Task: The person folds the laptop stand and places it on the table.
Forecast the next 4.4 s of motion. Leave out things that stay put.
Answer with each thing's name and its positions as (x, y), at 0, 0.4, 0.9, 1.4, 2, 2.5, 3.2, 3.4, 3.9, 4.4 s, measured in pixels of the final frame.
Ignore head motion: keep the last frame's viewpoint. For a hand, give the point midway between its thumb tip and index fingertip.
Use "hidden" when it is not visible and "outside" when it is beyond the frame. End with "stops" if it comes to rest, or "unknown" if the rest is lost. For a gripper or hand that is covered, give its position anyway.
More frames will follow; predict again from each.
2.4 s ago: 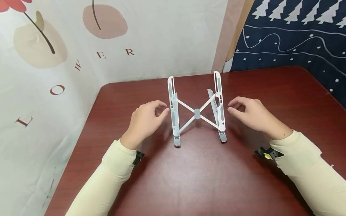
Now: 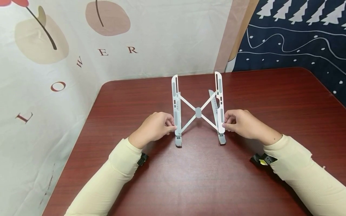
left hand: (170, 129) (170, 130) (171, 131) (172, 132) (173, 133) (174, 133) (175, 134) stops
right hand: (220, 125) (219, 126) (218, 127) (218, 128) (217, 129) (216, 129) (215, 131) (215, 131) (214, 132) (213, 133)

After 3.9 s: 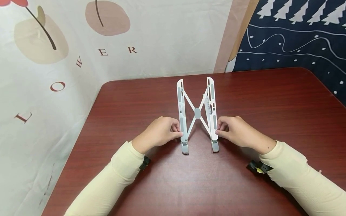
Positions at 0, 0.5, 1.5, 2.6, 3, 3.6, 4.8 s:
left hand: (175, 135) (176, 136) (178, 138) (180, 140) (181, 141) (182, 142) (184, 143)
right hand: (213, 132) (212, 134) (210, 136) (207, 138) (206, 140) (204, 141) (201, 143)

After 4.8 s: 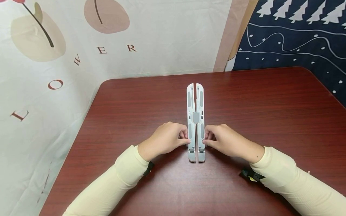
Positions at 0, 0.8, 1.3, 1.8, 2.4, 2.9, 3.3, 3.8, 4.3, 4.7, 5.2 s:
left hand: (183, 142) (184, 143) (184, 143) (184, 143) (183, 143) (184, 144) (186, 150) (188, 155) (191, 164) (195, 164) (194, 164)
right hand: (200, 142) (199, 142) (199, 143) (199, 142) (199, 140) (204, 110) (198, 86) (190, 85) (189, 86) (190, 85) (192, 86)

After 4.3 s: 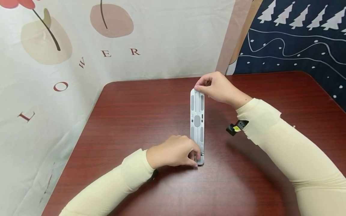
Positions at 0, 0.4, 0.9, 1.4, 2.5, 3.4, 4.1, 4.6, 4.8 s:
left hand: (193, 166) (197, 166) (196, 166) (194, 165) (185, 163) (183, 163) (179, 158) stops
right hand: (191, 89) (192, 89) (194, 89) (197, 88) (203, 88) (206, 88) (210, 87) stops

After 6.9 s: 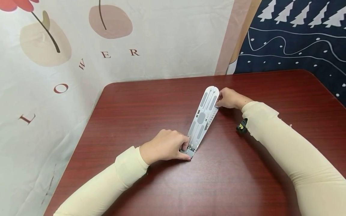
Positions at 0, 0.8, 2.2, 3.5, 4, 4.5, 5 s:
left hand: (181, 156) (176, 154) (170, 148) (165, 139) (164, 136) (164, 132) (164, 126)
right hand: (212, 105) (214, 107) (217, 114) (223, 121) (224, 124) (227, 127) (227, 132)

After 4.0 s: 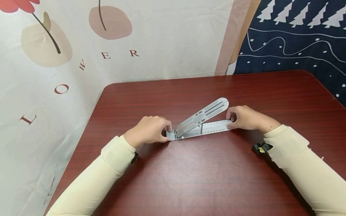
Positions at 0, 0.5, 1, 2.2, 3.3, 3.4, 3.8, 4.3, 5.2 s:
left hand: (164, 136) (164, 132) (163, 126) (168, 116) (174, 111) (175, 111) (177, 110) (180, 109) (184, 108)
right hand: (224, 124) (226, 128) (226, 132) (221, 141) (212, 143) (211, 143) (210, 144) (209, 147) (205, 150)

